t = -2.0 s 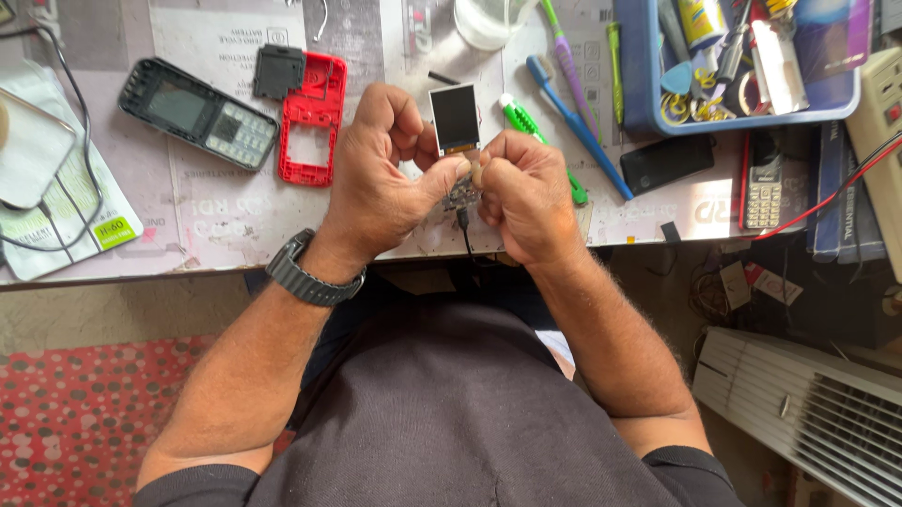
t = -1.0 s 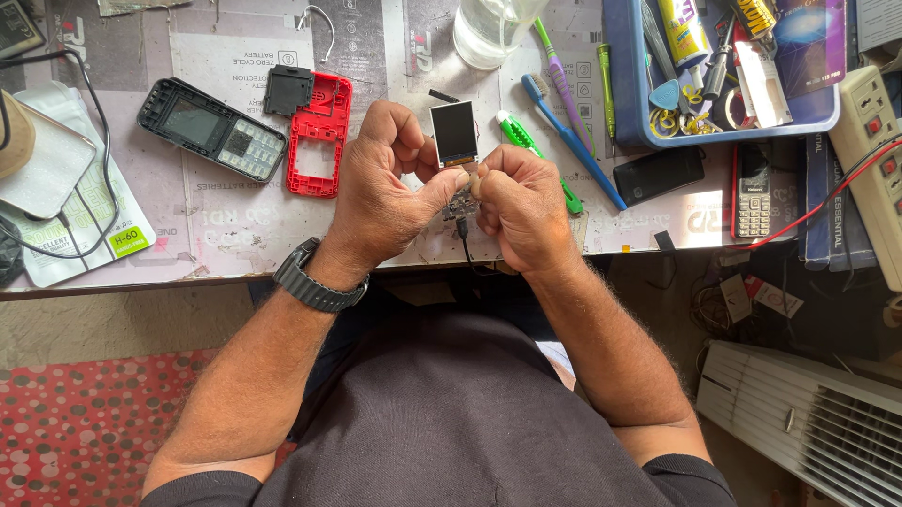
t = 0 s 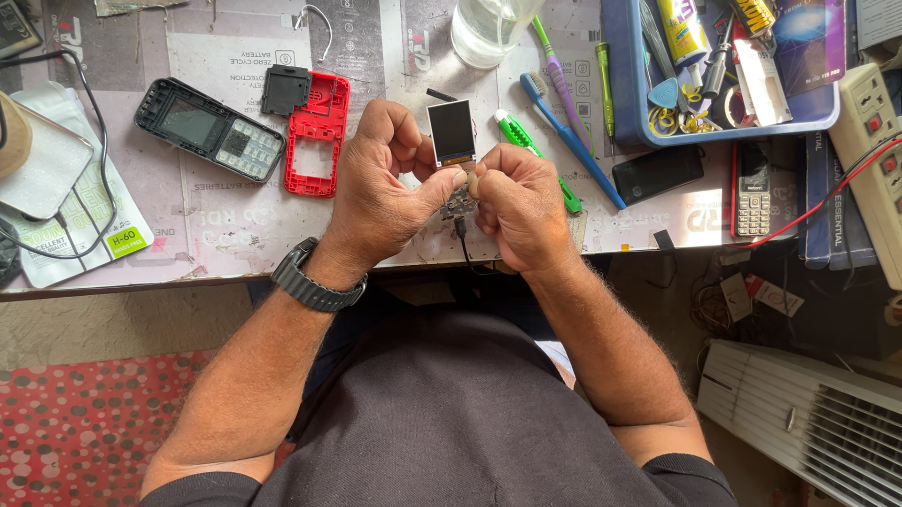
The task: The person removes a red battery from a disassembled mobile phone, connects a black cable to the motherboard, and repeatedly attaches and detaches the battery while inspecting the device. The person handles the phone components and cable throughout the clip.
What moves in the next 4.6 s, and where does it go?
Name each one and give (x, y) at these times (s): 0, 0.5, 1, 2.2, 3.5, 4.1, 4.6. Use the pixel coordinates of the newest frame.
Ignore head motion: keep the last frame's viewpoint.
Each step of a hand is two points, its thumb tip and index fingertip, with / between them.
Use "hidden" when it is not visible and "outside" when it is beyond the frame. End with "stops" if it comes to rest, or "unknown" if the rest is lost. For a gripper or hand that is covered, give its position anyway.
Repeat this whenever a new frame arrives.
right hand: (478, 179)/(479, 185) (476, 176)/(479, 187) (479, 179)/(480, 185) (480, 180)/(480, 186) (485, 175)/(485, 190) (475, 160)/(478, 178) (475, 170)/(477, 182)

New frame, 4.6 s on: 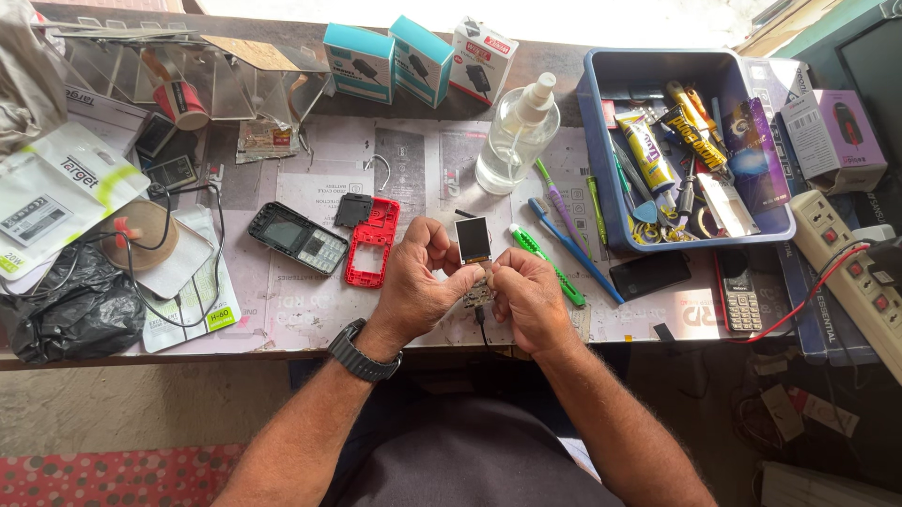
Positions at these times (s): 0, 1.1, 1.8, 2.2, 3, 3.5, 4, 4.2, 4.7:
phone motherboard with screen: (476, 262) (478, 263) (474, 267) (474, 268) (474, 267) (473, 260) (472, 262) (471, 263) (457, 255)
red phone battery: hidden hidden hidden hidden hidden hidden (480, 267) (485, 264) (509, 271)
left hand: (481, 270)/(447, 251) (479, 271)/(448, 251) (479, 278)/(444, 253) (479, 277)/(445, 252) (478, 275)/(446, 250) (478, 268)/(452, 251) (486, 273)/(463, 251) (480, 269)/(463, 249) (460, 257)/(453, 239)
right hand: (492, 271)/(494, 281) (497, 272)/(497, 280) (499, 263)/(490, 262) (488, 264)/(487, 266) (488, 263)/(485, 262) (485, 281)/(482, 272) (490, 283)/(481, 272) (491, 271)/(485, 256) (532, 266)/(512, 253)

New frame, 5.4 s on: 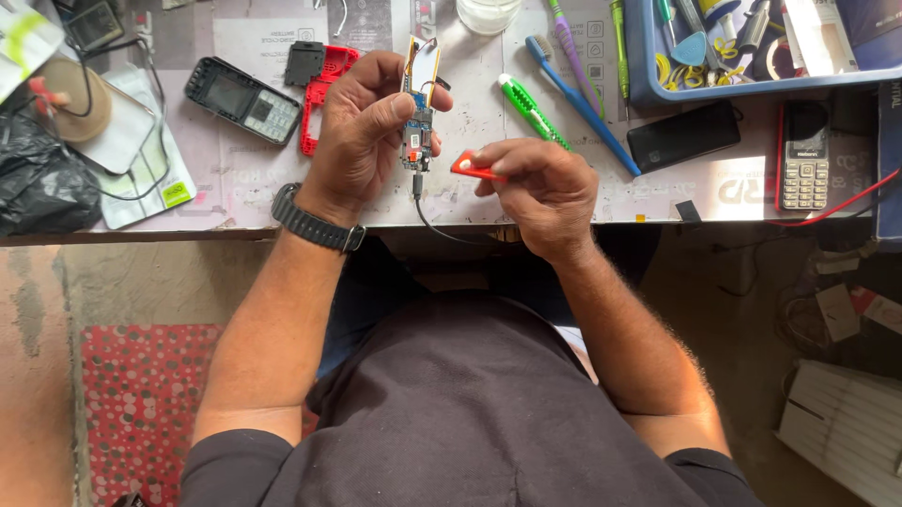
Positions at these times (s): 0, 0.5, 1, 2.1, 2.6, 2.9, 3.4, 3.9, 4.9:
phone motherboard with screen: (419, 107) (414, 112) (405, 101) (412, 89) (413, 86) (418, 90) (417, 91) (416, 92) (402, 87)
red phone battery: (476, 168) (492, 159) (491, 140) stops
black charging cable: (433, 228) (421, 240) (417, 226) (430, 208) (431, 200) (442, 201) stops
left hand: (405, 96)/(418, 73) (395, 101)/(420, 77) (381, 99)/(409, 79) (389, 86)/(412, 55) (397, 95)/(417, 64) (415, 96)/(412, 76) (415, 97)/(412, 78) (413, 97)/(410, 76) (392, 95)/(402, 59)
right hand: (498, 173)/(499, 163) (513, 172)/(514, 162) (541, 158)/(554, 139) (508, 165)/(522, 156) (507, 163)/(522, 153) (507, 163)/(521, 153) (505, 163)/(520, 153) (503, 163)/(517, 153) (502, 168)/(512, 158)

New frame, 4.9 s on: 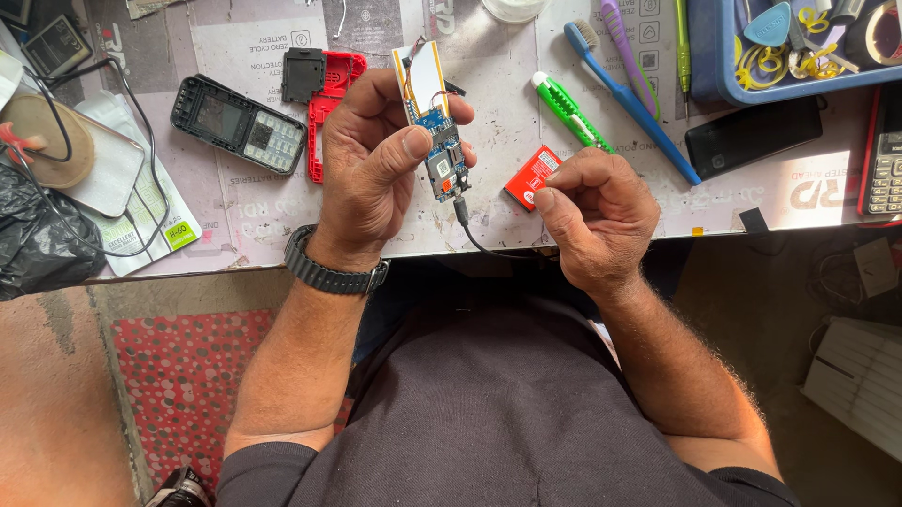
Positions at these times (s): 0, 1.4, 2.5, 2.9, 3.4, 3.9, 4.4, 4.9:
phone motherboard with screen: (433, 121) (432, 118) (432, 118) (433, 118) (426, 113) (421, 145) (432, 150) (431, 145)
black charging cable: (482, 248) (481, 218) (490, 213) (491, 217) (492, 218) (498, 216) (514, 231) (511, 233)
left hand: (423, 136)/(430, 83) (429, 128)/(422, 91) (433, 131)/(422, 89) (435, 129)/(423, 87) (423, 130)/(420, 82) (419, 178)/(408, 115) (467, 208)/(448, 135) (473, 198)/(454, 149)
right hand: (546, 193)/(558, 182) (462, 202)/(483, 205) (467, 193)/(480, 187) (465, 195)/(479, 178) (463, 200)/(487, 170) (471, 213)/(487, 199) (482, 212)/(502, 201) (479, 212)/(498, 207)

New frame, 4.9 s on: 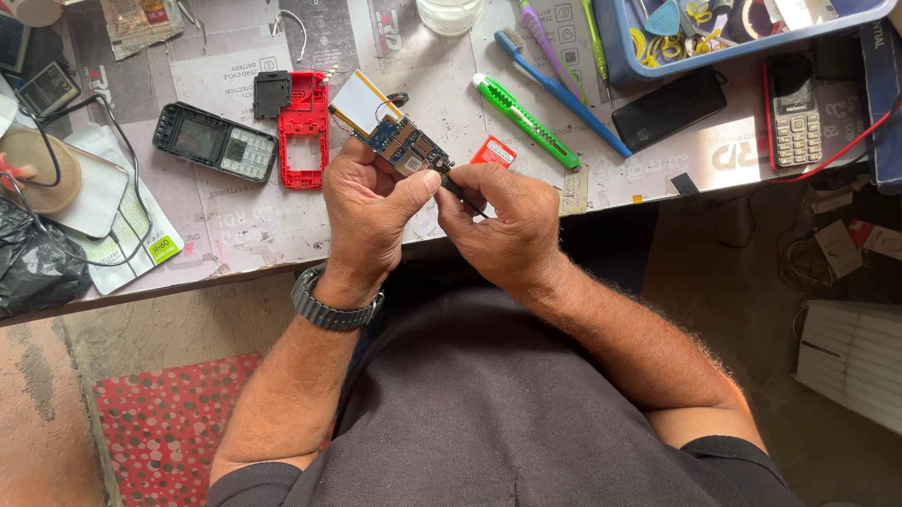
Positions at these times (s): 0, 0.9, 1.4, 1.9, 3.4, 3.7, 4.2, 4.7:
phone motherboard with screen: (389, 132) (399, 143) (389, 136) (418, 146) (375, 194) (352, 200) (345, 187) (347, 172)
black charging cable: (469, 204) (476, 199) (588, 252) hidden hidden hidden hidden hidden
left hand: (432, 177)/(410, 135) (443, 181)/(419, 140) (428, 178)/(411, 140) (452, 204)/(444, 144) (388, 220)/(353, 190) (355, 223)/(305, 189) (294, 195)/(277, 180) (298, 185)/(271, 170)
right hand: (438, 189)/(454, 181) (455, 190)/(468, 186) (568, 262)/(583, 238) (539, 240)/(547, 209) (399, 206)/(390, 180) (378, 208)/(365, 185) (373, 197)/(357, 168) (376, 192)/(362, 160)

